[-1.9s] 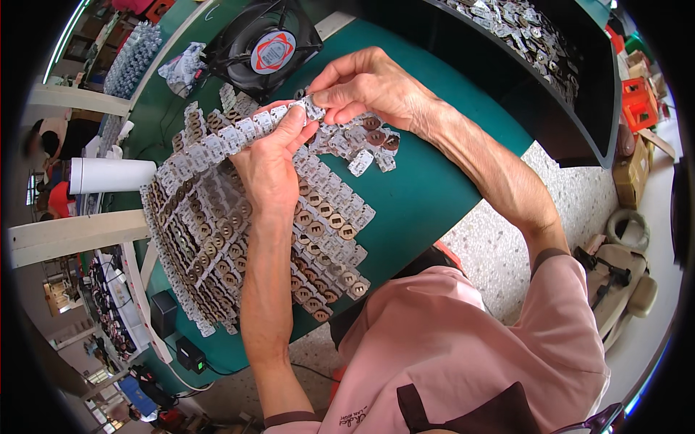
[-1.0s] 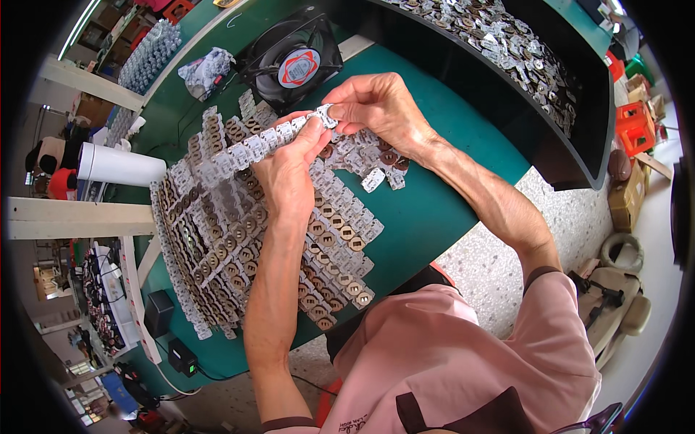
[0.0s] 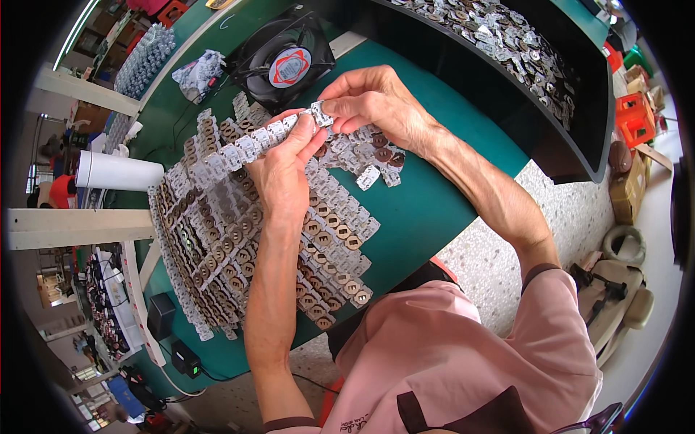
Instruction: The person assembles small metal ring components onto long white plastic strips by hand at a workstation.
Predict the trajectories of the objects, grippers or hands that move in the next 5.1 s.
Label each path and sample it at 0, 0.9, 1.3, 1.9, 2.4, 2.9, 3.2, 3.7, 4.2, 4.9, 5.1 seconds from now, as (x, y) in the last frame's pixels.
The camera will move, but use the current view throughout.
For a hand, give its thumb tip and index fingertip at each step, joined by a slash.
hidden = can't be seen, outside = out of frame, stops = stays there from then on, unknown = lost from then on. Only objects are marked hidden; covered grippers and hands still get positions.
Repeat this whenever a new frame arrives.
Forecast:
long white segmented strip: (250, 146) (254, 148) (261, 156) (267, 164) (255, 146) (252, 145) (250, 144) (258, 143) stops
small round metal disc: hidden hidden hidden hidden (337, 93) (319, 127) (319, 129) hidden hidden hidden hidden
small white rectangular piece: hidden hidden hidden hidden (319, 134) (315, 134) (315, 135) (321, 124) stops
left hand: (305, 115)/(301, 112) (314, 123)/(310, 117) (331, 131)/(317, 107) (340, 133)/(321, 111) (315, 120)/(310, 119) (303, 117)/(302, 118) (305, 115)/(303, 116) (292, 121)/(302, 117) (301, 120)/(304, 110) stops
right hand: (331, 105)/(324, 107) (339, 109)/(330, 107) (338, 106)/(331, 104) (329, 110)/(326, 108) (342, 90)/(337, 87) (323, 128)/(317, 121) (321, 128)/(316, 121) (326, 115)/(320, 112) stops

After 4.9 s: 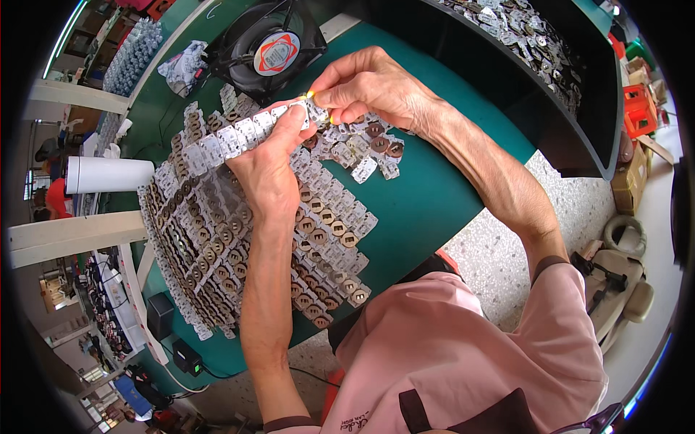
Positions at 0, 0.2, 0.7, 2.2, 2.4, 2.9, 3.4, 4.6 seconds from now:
long white segmented strip: (248, 132) (246, 134) (245, 138) (252, 150) (279, 146) (244, 133) (244, 131) (254, 130)
small round metal disc: hidden hidden hidden hidden (327, 85) (316, 107) (314, 114) hidden
left hand: (296, 110)/(288, 99) (295, 108)/(288, 100) (289, 105)/(287, 104) (308, 127)/(291, 108) (334, 130)/(315, 105) (274, 108)/(292, 98) (280, 115)/(291, 106) (277, 116)/(289, 106)
right hand: (318, 98)/(315, 96) (316, 99)/(314, 97) (318, 101)/(316, 98) (333, 79)/(333, 78) (329, 76)/(327, 77) (317, 103)/(312, 99) (318, 109)/(312, 104) (314, 104)/(306, 102)

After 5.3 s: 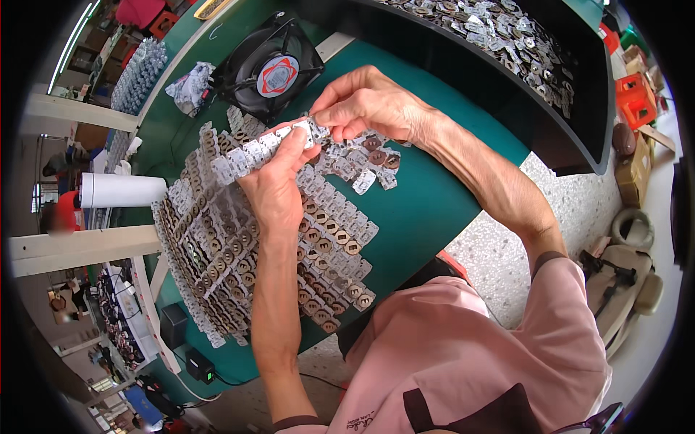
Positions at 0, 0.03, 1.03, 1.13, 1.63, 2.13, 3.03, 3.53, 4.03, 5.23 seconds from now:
long white segmented strip: (264, 148) (264, 148) (265, 147) (265, 147) (263, 148) (265, 147) (265, 154) (282, 157) (277, 149) (262, 141)
left hand: (297, 130)/(295, 122) (298, 129)/(296, 122) (296, 127)/(292, 119) (297, 127)/(293, 119) (297, 127)/(293, 119) (292, 123)/(293, 119) (305, 129)/(300, 124) (328, 140)/(308, 113) (325, 142)/(309, 120) (284, 126)/(295, 119)

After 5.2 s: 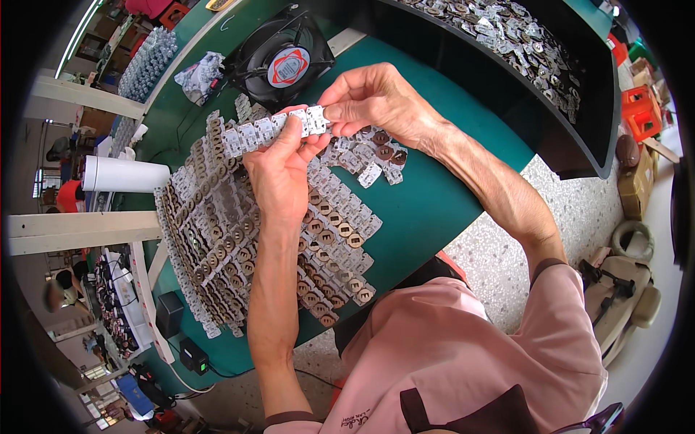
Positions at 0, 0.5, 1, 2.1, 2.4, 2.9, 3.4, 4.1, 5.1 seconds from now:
long white segmented strip: (269, 130) (269, 133) (271, 133) (277, 132) (279, 132) (281, 136) (282, 135) (281, 133) (288, 143)
small white rectangular piece: (317, 119) (316, 124) (318, 121) (322, 115) (330, 113) (332, 122) stops
left hand: (293, 117)/(303, 110) (292, 120)/(306, 120) (295, 121)/(306, 116) (290, 122)/(302, 111) (298, 122)/(302, 106) (307, 123)/(305, 112) (309, 125)/(302, 113) (306, 122)/(303, 111) (317, 122)/(311, 113)

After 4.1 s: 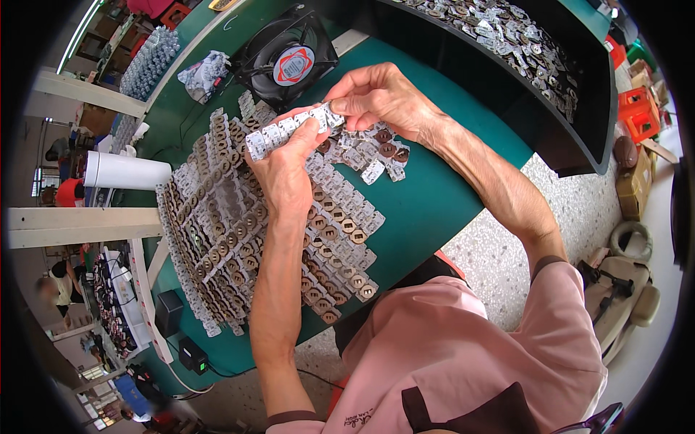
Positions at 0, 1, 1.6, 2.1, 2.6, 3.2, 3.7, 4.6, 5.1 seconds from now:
long white segmented strip: (286, 130) (292, 139) (298, 137) (286, 127) (289, 130) (288, 131) (286, 132) (290, 123) (294, 123)
small round metal disc: hidden hidden (345, 89) (332, 110) (331, 117) (328, 120) (324, 118) hidden hidden
left hand: (310, 119)/(308, 109) (321, 119)/(315, 110) (331, 122)/(328, 121) (299, 116)/(308, 111) (301, 119)/(311, 113) (301, 119)/(311, 113) (299, 119)/(308, 112) (294, 119)/(306, 111) (310, 119)/(311, 111)
right hand: (333, 107)/(331, 104) (334, 109)/(332, 107) (347, 84)/(344, 84) (333, 105)/(332, 105) (333, 116)/(331, 114) (329, 119)/(328, 114) (326, 118)/(323, 114) (327, 106)/(325, 108) (333, 105)/(330, 108)

